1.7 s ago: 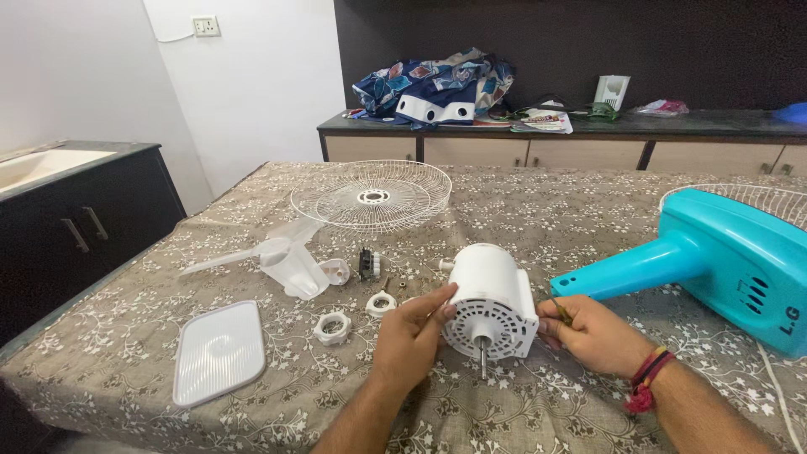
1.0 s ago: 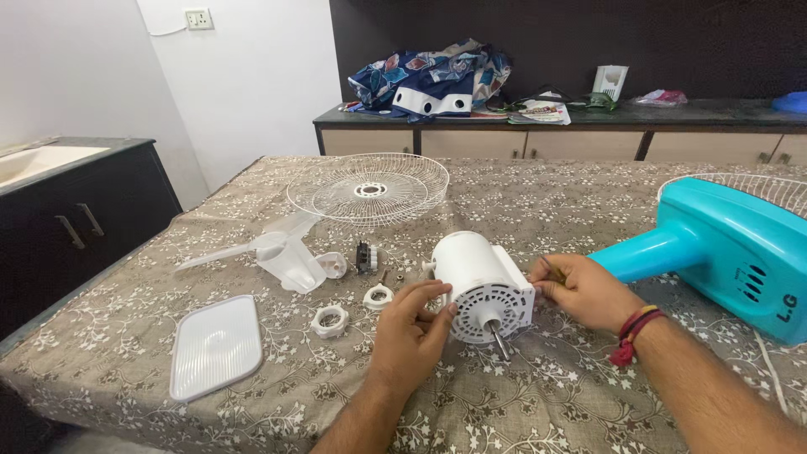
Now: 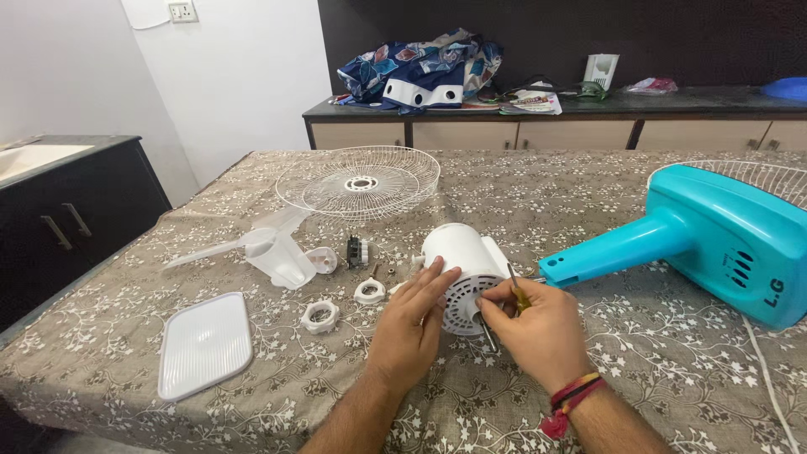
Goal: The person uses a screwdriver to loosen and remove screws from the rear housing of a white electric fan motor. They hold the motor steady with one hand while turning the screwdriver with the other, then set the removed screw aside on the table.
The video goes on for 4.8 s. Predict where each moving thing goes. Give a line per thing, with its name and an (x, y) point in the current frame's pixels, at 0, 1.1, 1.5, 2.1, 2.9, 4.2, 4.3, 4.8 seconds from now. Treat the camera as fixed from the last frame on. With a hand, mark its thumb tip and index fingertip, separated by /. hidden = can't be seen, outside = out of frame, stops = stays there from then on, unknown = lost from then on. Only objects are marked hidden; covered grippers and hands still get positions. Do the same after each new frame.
yellow-handled screwdriver: (520, 294) (505, 299) (501, 300) (498, 298) (496, 292) (504, 296) (504, 296) (498, 294)
right hand: (484, 304)/(487, 302) (472, 301)/(478, 299) (475, 299)/(479, 290) (469, 302)/(476, 284) (469, 296)/(475, 292) (474, 296)/(481, 290) (473, 298)/(481, 292) (470, 297)/(479, 281)

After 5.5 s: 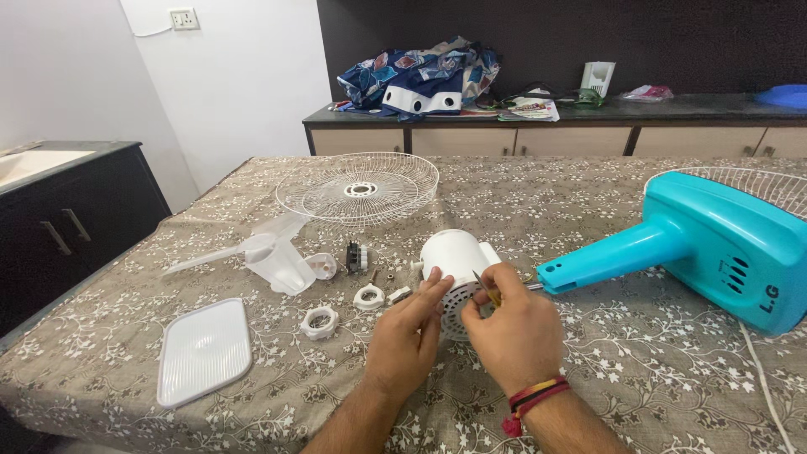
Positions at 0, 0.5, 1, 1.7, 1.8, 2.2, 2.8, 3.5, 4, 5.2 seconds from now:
yellow-handled screwdriver: (492, 294) (499, 297) (508, 309) (505, 336) (503, 335) (490, 336) (486, 335) (479, 323) (475, 318) (473, 315)
left hand: (433, 309)/(448, 276) (436, 310)/(449, 276) (438, 307)/(451, 277) (432, 307)/(428, 298) (434, 311)/(442, 271) (442, 309)/(450, 275) stops
right hand: (470, 300)/(485, 283) (470, 303)/(486, 284) (480, 324)/(500, 305) (499, 340)/(487, 312) (498, 343)/(490, 314) (479, 341)/(478, 319) (476, 337)/(480, 329) (485, 334)/(492, 315) (478, 326)/(488, 327) (474, 323)/(477, 326)

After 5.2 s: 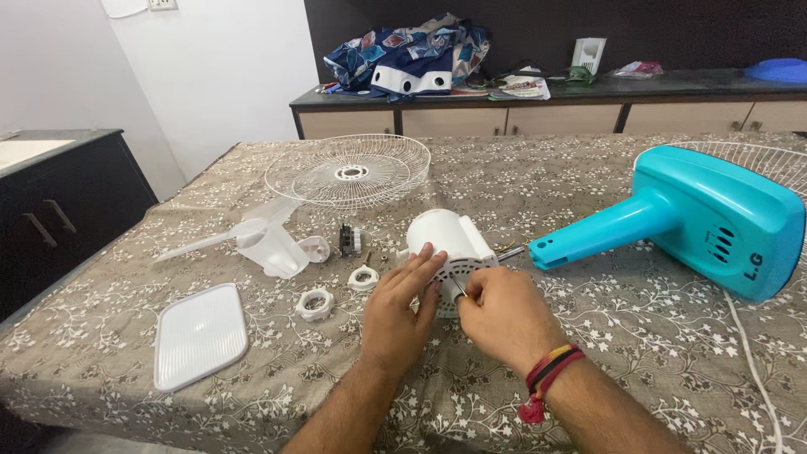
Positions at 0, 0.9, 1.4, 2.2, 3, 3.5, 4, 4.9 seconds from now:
white fan motor: (449, 255) (448, 258) (448, 260) (478, 258) (482, 256) (471, 260) (456, 260) (453, 259)
yellow-handled screwdriver: (464, 294) (485, 332) (478, 336) (482, 319) (516, 310) (501, 315) (472, 306) (465, 296)
left hand: (435, 287)/(442, 254) (475, 320)/(473, 349) (468, 319)/(475, 348) (477, 307)/(481, 331) (475, 268)/(465, 285) (447, 286)/(474, 254) (447, 286)/(454, 237) (445, 288)/(463, 251)
right hand: (466, 301)/(468, 305) (456, 294)/(460, 299) (451, 290)/(456, 297) (471, 358)/(487, 307) (517, 326)/(516, 315) (494, 318)/(504, 313) (478, 316)/(481, 303) (472, 295)/(479, 301)

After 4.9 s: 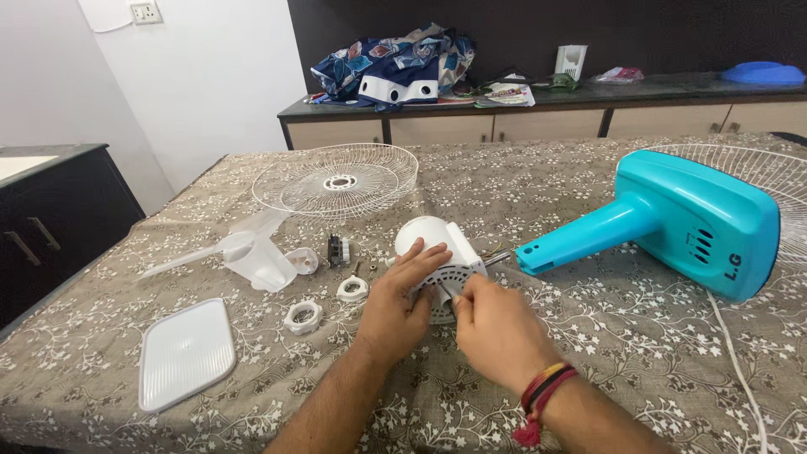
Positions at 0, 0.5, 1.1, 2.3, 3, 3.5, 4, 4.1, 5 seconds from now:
white fan motor: (439, 262) (439, 261) (437, 260) (436, 266) (429, 269) (439, 265) (466, 265) (466, 267) (455, 265)
yellow-handled screwdriver: (451, 299) (453, 300) (449, 299) (464, 329) (449, 328) (448, 326) (476, 327) (479, 327) (525, 320)
left hand: (432, 291)/(449, 255) (432, 289)/(449, 253) (430, 287)/(446, 253) (465, 334)/(472, 356) (459, 337)/(461, 363) (444, 339)/(445, 368) (466, 330)/(471, 344) (474, 327)/(475, 341) (443, 283)/(450, 249)
right hand: (458, 298)/(466, 304) (454, 310)/(463, 317) (448, 301)/(453, 307) (473, 290)/(458, 301) (457, 368)/(461, 323) (448, 363)/(439, 319) (460, 371)/(457, 323) (464, 371)/(456, 319) (530, 315)/(537, 319)

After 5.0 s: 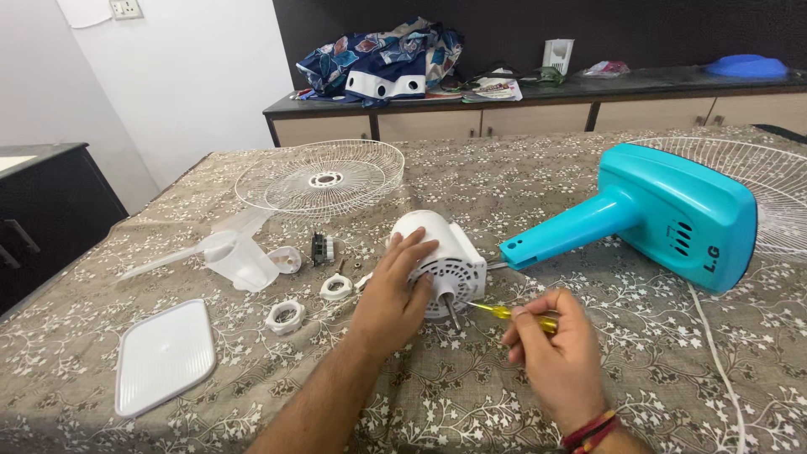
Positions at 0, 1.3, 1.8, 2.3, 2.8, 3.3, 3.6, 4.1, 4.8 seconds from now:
white fan motor: (440, 261) (409, 265) (414, 267) stops
yellow-handled screwdriver: (511, 314) (479, 257) (478, 264) (473, 313) (459, 321) (459, 320) (456, 322) (455, 315) (454, 314)
left hand: (429, 279)/(435, 245) (416, 312)/(358, 231) (411, 316)/(374, 219) stops
right hand: (516, 310)/(522, 314) (476, 259)/(464, 260) (473, 265)/(461, 264) (471, 318)/(465, 311) (447, 326)/(443, 307) (447, 327)/(444, 306) (445, 327)/(442, 308) (442, 317)/(453, 308) (449, 322)/(454, 315)

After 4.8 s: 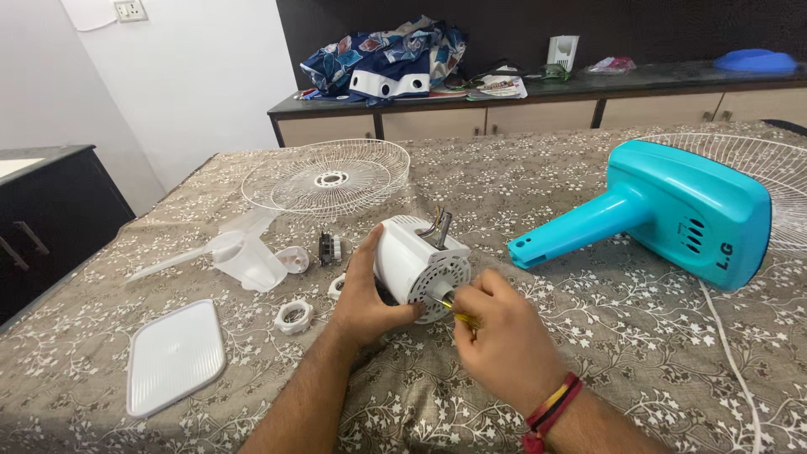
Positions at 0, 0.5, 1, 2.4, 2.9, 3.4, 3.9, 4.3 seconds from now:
yellow-handled screwdriver: (462, 315) (460, 321) (472, 318) (457, 313) (447, 307) (455, 308) (458, 317) (448, 313)
right hand: (457, 323)/(462, 316) (458, 336)/(457, 311) (454, 313)/(471, 304) (457, 329)/(469, 319) (447, 302)/(456, 304) (454, 316)/(450, 298) (461, 327)/(466, 312) (457, 322)/(472, 296)

